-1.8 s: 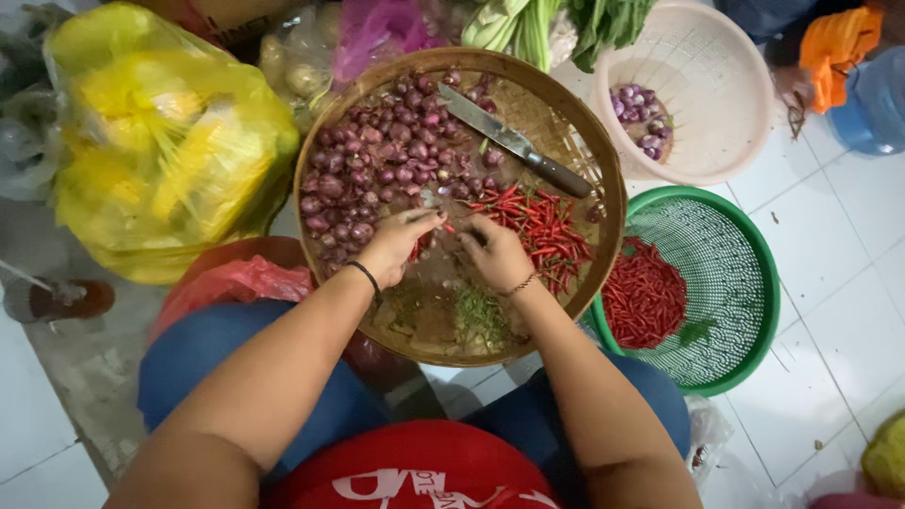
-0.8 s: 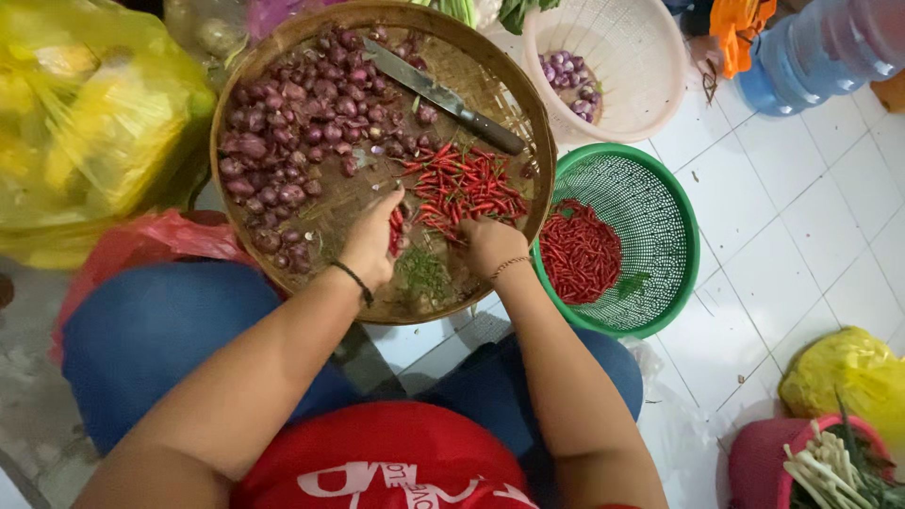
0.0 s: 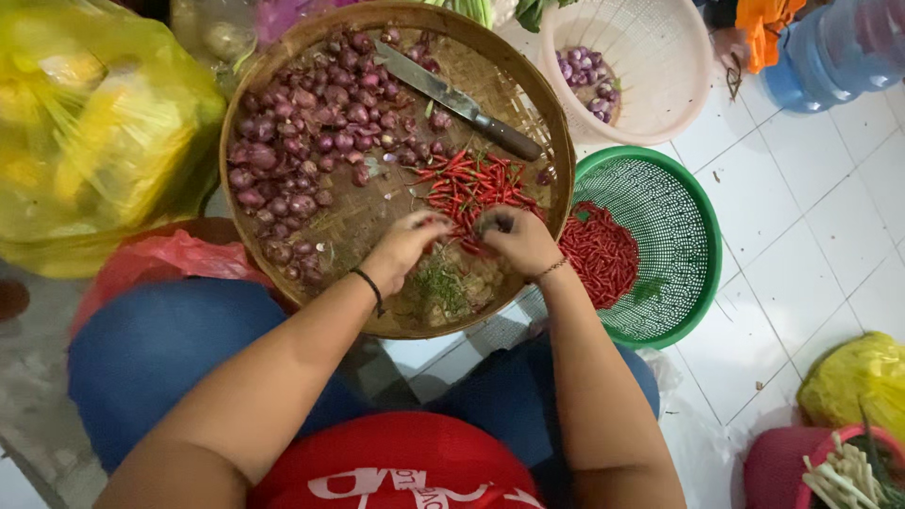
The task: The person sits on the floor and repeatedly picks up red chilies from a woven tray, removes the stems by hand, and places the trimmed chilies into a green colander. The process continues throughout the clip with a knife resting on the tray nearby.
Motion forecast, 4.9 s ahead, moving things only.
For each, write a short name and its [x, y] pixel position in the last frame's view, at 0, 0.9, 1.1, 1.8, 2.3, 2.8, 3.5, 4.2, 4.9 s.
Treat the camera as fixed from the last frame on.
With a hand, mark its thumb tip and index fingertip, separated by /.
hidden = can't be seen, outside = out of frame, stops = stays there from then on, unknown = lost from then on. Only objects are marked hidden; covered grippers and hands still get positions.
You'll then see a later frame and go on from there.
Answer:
left hand: [446, 227]/[450, 226] [452, 238]/[468, 230] [466, 247]/[463, 243] [461, 256]/[464, 250] [663, 235]/[660, 243] [448, 178]/[458, 176] [409, 215]/[411, 202] [432, 222]/[434, 222] [458, 249]/[456, 237]
right hand: [485, 236]/[477, 225] [472, 279]/[476, 262] [482, 247]/[481, 245] [486, 241]/[475, 253] [448, 282]/[450, 270] [500, 236]/[503, 227] [475, 231]/[483, 228] [474, 256]/[478, 247] [464, 233]/[463, 228]

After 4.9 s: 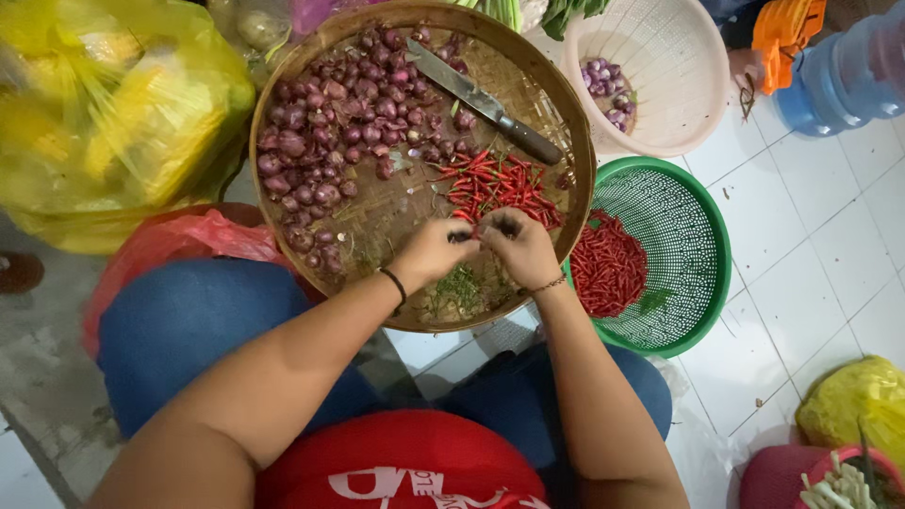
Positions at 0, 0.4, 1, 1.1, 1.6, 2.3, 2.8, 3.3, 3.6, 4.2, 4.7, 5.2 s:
handful of red chilies: [461, 236] [470, 234] [452, 228] [455, 228] [438, 235] [454, 237] [433, 237] [428, 238] [431, 217] [436, 243] [443, 230] [449, 246]
left hand: [478, 247]/[476, 235] [481, 241]/[487, 234] [470, 238]/[469, 234] [472, 238]/[467, 233] [452, 209]/[454, 219] [471, 248]/[469, 241] [441, 220]/[447, 230] [440, 218]/[445, 223] [450, 228]/[447, 218] [454, 225]/[460, 228] [463, 241]/[461, 228] [463, 234]/[470, 235]
right hand: [486, 231]/[485, 226] [506, 221]/[499, 223] [489, 239]/[500, 230] [484, 240]/[490, 231] [490, 248]/[489, 241] [478, 233]/[477, 231] [473, 239]/[481, 232] [469, 228]/[476, 224] [472, 230]/[475, 223] [480, 251]/[478, 242] [478, 231]/[478, 224] [493, 251]/[497, 240]

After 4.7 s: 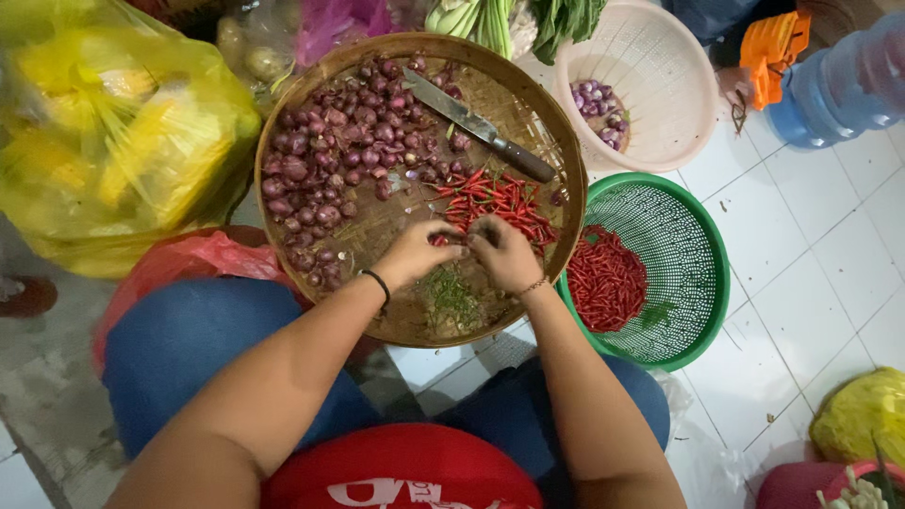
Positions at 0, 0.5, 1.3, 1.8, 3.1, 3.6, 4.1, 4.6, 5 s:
handful of red chilies: [440, 240] [445, 256] [444, 246] [431, 250] [432, 243] [423, 249] [442, 241] [439, 257] [434, 256]
left hand: [459, 251]/[457, 238] [459, 244]/[466, 244] [466, 251]/[471, 250] [445, 224]/[453, 235] [437, 223]/[441, 223] [432, 219]/[436, 236] [458, 251]/[457, 240] [457, 239]/[462, 240] [455, 238]/[459, 236]
right hand: [473, 240]/[474, 234] [490, 260]/[494, 249] [480, 251]/[479, 253] [485, 247]/[484, 236] [464, 243]/[464, 235] [457, 260]/[458, 249] [474, 235]/[471, 229] [490, 245]/[491, 238] [484, 230]/[492, 224]

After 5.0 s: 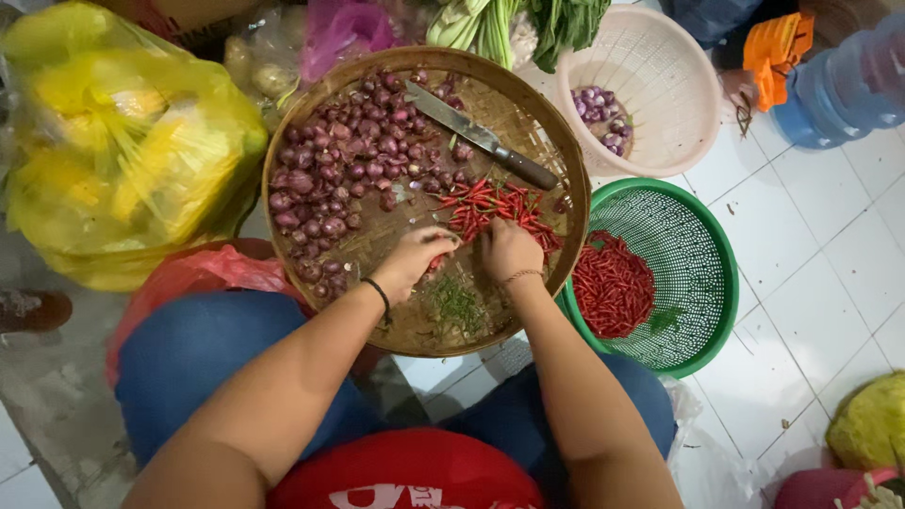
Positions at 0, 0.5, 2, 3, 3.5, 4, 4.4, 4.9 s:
handful of red chilies: [436, 262] [427, 249] [446, 270] [434, 264] [434, 246] [433, 239] [420, 246] [489, 257]
left hand: [456, 243]/[460, 241] [437, 221]/[439, 232] [454, 285]/[456, 277] [447, 251]/[451, 253] [453, 255]/[454, 249] [454, 244]/[457, 238] [431, 220]/[434, 224] [498, 234]/[501, 242]
right hand: [484, 235]/[492, 229] [471, 269]/[464, 262] [472, 272]/[459, 269] [501, 263]/[502, 254] [486, 259]/[490, 251] [476, 263]/[481, 255] [479, 278]/[476, 272] [660, 291]/[661, 281]

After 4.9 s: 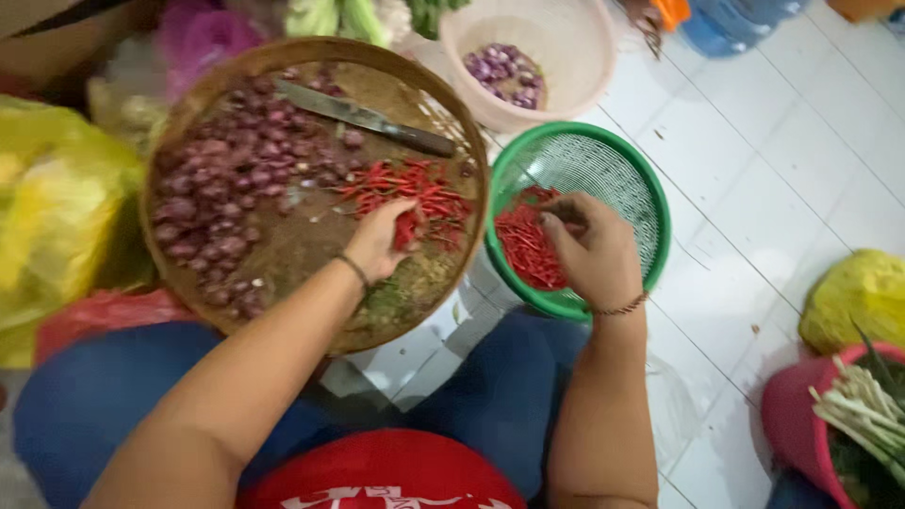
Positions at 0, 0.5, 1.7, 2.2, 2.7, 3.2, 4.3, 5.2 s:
handful of red chilies: hidden hidden hidden hidden [326, 232] hidden [318, 233] [363, 266]
left hand: [408, 204]/[413, 211] [597, 202]/[603, 209] [271, 179]/[332, 190] [362, 226]/[366, 219] [328, 217]/[337, 209] [343, 224]/[337, 216] [311, 209]/[329, 218] [364, 256]/[368, 261]
right hand: [544, 218]/[545, 209] [614, 222]/[615, 206] [381, 231]/[381, 218] [377, 222]/[376, 215] [392, 226]/[391, 215] [363, 224]/[367, 216] [347, 237]/[347, 214] [373, 250]/[368, 238]

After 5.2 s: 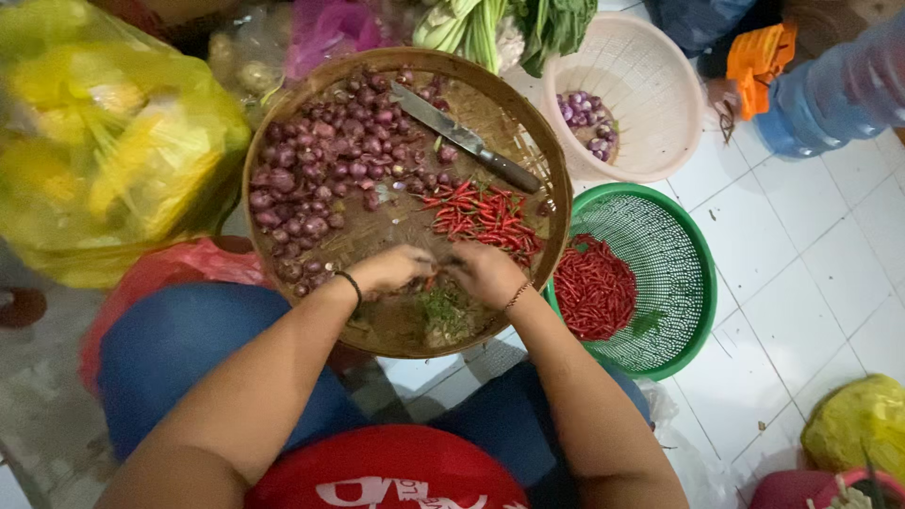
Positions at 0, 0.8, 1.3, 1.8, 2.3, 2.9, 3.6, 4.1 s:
handful of red chilies: [427, 280] [420, 259] [424, 233] [412, 252] [435, 242] [419, 250] [412, 240] [399, 241]
left hand: [431, 271]/[431, 277] [435, 240]/[440, 253] [447, 239]/[449, 236] [424, 231]/[423, 239] [458, 250]/[455, 242] [424, 234]/[436, 231] [416, 219]/[424, 226] [397, 222]/[406, 225]
right hand: [450, 271]/[448, 258] [510, 244]/[507, 239] [458, 252]/[461, 242] [460, 239]/[453, 221] [467, 237]/[467, 236] [494, 234]/[487, 224] [443, 289]/[442, 268] [412, 332]/[425, 319]

